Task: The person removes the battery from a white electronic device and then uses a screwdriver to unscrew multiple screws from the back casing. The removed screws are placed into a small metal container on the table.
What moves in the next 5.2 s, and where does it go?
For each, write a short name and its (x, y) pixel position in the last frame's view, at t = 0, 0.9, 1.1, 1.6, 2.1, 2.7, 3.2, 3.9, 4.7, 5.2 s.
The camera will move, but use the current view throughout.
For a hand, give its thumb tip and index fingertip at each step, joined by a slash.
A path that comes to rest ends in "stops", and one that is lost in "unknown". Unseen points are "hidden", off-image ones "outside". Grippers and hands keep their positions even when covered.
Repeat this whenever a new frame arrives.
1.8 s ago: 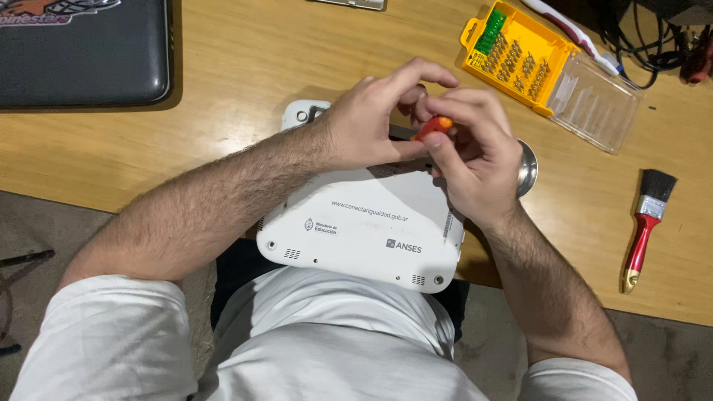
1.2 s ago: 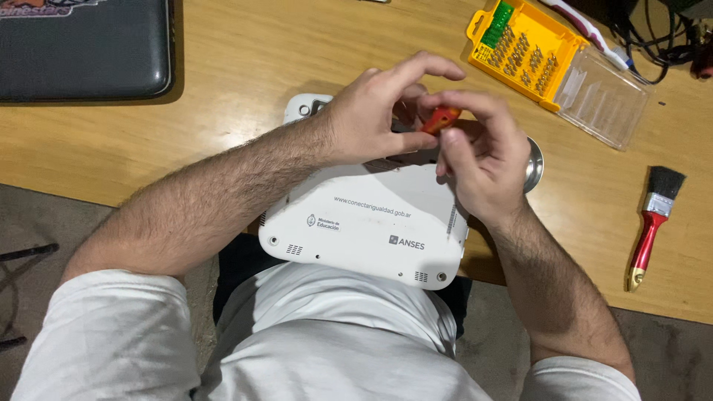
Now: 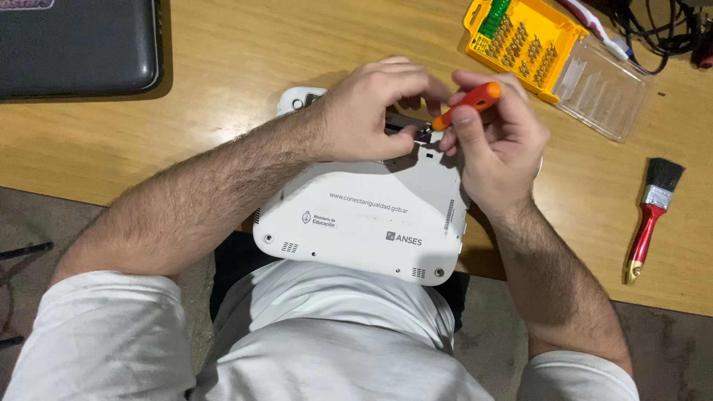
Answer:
red and orange screwdriver: (463, 108) (486, 118) (488, 119) (542, 125) (502, 120) (337, 71) (325, 80) (320, 86) stops
tiny metal screw: (423, 134) (429, 124) (423, 131) (511, 161) hidden hidden hidden hidden hidden hidden
left hand: (410, 130)/(447, 104) (439, 125)/(420, 121) (440, 134)/(411, 126) (434, 120)/(393, 127) (345, 95)/(352, 96) (311, 101)/(323, 97) (301, 121)/(324, 94) (301, 126)/(321, 106) stops
right hand: (462, 101)/(458, 78) (425, 124)/(475, 124) (422, 132)/(473, 134) (519, 159)/(535, 145) (481, 127)/(475, 141) (319, 101)/(344, 44) (311, 99)/(344, 53) (307, 106)/(342, 70) stops

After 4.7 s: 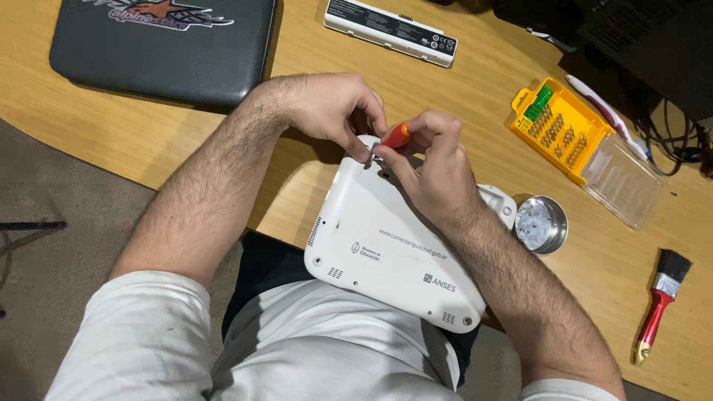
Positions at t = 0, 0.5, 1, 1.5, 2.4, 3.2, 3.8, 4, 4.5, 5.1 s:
red and orange screwdriver: (393, 138) (393, 137) (389, 131) (394, 127) (393, 132) (404, 134) (401, 140) (402, 132) (403, 136) (415, 129)
left hand: (366, 165)/(383, 151) (364, 164)/(382, 150) (365, 163)/(382, 150) (385, 144)/(436, 85) (385, 156)/(443, 104) (418, 166)/(438, 107) (405, 177)/(439, 115) (396, 153)/(435, 106) (396, 164)/(434, 108) (399, 169)/(435, 109)
right hand: (379, 152)/(417, 131) (378, 150)/(416, 130) (386, 134)/(400, 120) (404, 127)/(401, 110) (396, 135)/(405, 115) (407, 129)/(417, 120) (402, 135)/(393, 124) (420, 127)/(415, 108) (411, 134)/(413, 105) (408, 131)/(406, 94)

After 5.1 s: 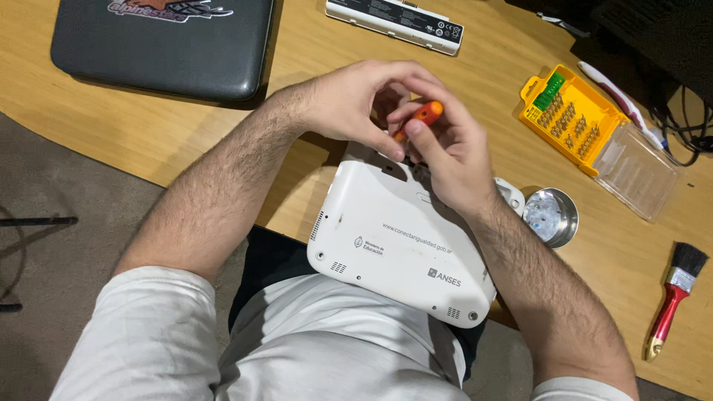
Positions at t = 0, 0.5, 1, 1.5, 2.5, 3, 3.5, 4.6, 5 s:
left hand: (402, 162)/(439, 99) (387, 141)/(423, 114) (383, 139)/(425, 115) (395, 147)/(440, 100) (399, 157)/(445, 96) (385, 131)/(442, 90) (389, 138)/(431, 110) (389, 136)/(433, 107) (394, 138)/(432, 106)
right hand: (410, 122)/(408, 84) (408, 121)/(401, 94) (404, 126)/(396, 98) (399, 133)/(435, 115) (403, 129)/(396, 114) (412, 122)/(404, 106) (421, 117)/(410, 106) stops

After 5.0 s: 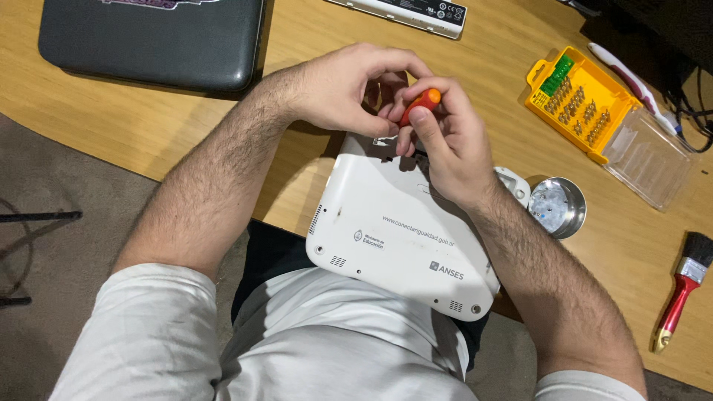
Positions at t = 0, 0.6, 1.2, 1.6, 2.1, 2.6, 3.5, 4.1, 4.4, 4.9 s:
red and orange screwdriver: (419, 108) (442, 103) (390, 222) (365, 267) (340, 312) (497, 166) (441, 118) (434, 131) (435, 128) (430, 123)
tiny metal screw: hidden (401, 135) (494, 178) (553, 206) hidden hidden hidden hidden hidden hidden
left hand: (393, 128)/(432, 93) (391, 146)/(398, 140) (476, 183)/(483, 180) (544, 214)/(557, 204) (447, 126)/(441, 131) (408, 146)/(433, 150) (391, 144)/(407, 143) (395, 146)/(405, 142) stops
right hand: (417, 107)/(409, 98) (448, 96)/(438, 86) (382, 238)/(372, 214) (378, 327)/(373, 324) (348, 331)/(351, 293) (488, 171)/(485, 150) (418, 130)/(465, 104) (416, 141)/(459, 124) (417, 141)/(465, 118) (423, 129)/(443, 114)

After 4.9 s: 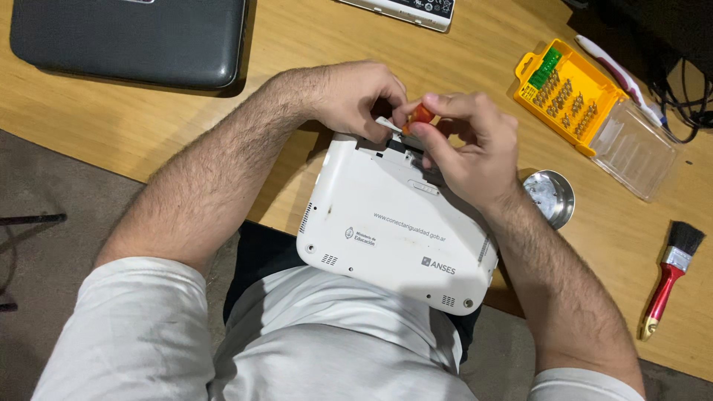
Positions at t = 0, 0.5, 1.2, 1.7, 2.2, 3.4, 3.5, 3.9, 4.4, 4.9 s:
red and orange screwdriver: (418, 117) (422, 120) (425, 123) (426, 128) (425, 120) (427, 116) (429, 116) (431, 119) (464, 103) (496, 99)
tiny metal screw: hidden hidden hidden hidden hidden hidden hidden hidden (415, 137) (420, 121)
left hand: (381, 139)/(390, 134) (406, 126)/(460, 80) (418, 138)/(463, 81) (435, 150)/(456, 91) (415, 141)/(462, 88) (419, 141)/(465, 84) (419, 139)/(461, 78) (434, 146)/(457, 84) (401, 149)/(414, 135) (417, 122)/(417, 119)
right hand: (411, 122)/(430, 107) (436, 120)/(438, 110) (448, 114)/(443, 107) (431, 129)/(418, 108) (440, 116)/(443, 107) (439, 116)/(430, 97) (445, 119)/(425, 89) (420, 127)/(415, 91) (477, 95)/(459, 70) (504, 79)/(486, 84)

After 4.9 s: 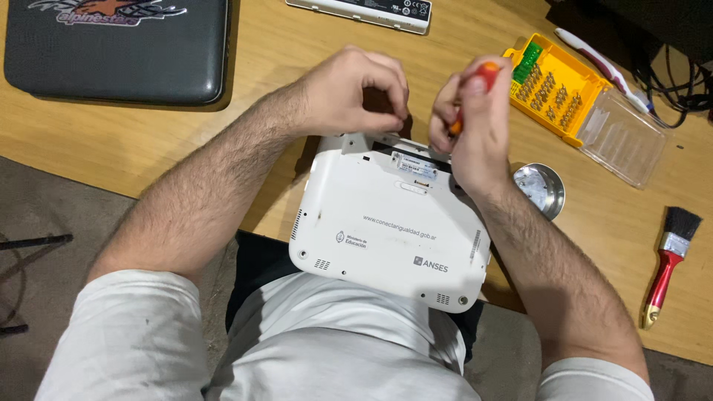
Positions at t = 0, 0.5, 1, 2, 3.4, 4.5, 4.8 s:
red and orange screwdriver: (472, 97) (451, 114) (577, 177) (495, 154) (482, 152) (487, 154) (478, 160)
tiny metal screw: (402, 123) (408, 117) (542, 186) hidden hidden hidden hidden
left hand: (400, 124)/(399, 121) (425, 122)/(393, 114) (410, 146)/(419, 143) (414, 150)/(411, 145) (411, 151)/(413, 146) (477, 162)/(524, 107) (482, 171)/(523, 109)
right hand: (477, 77)/(462, 83) (412, 120)/(414, 122) (545, 194)/(550, 192) (475, 156)/(525, 143) (485, 157)/(500, 152) (494, 149)/(485, 133) (479, 159)/(475, 148)

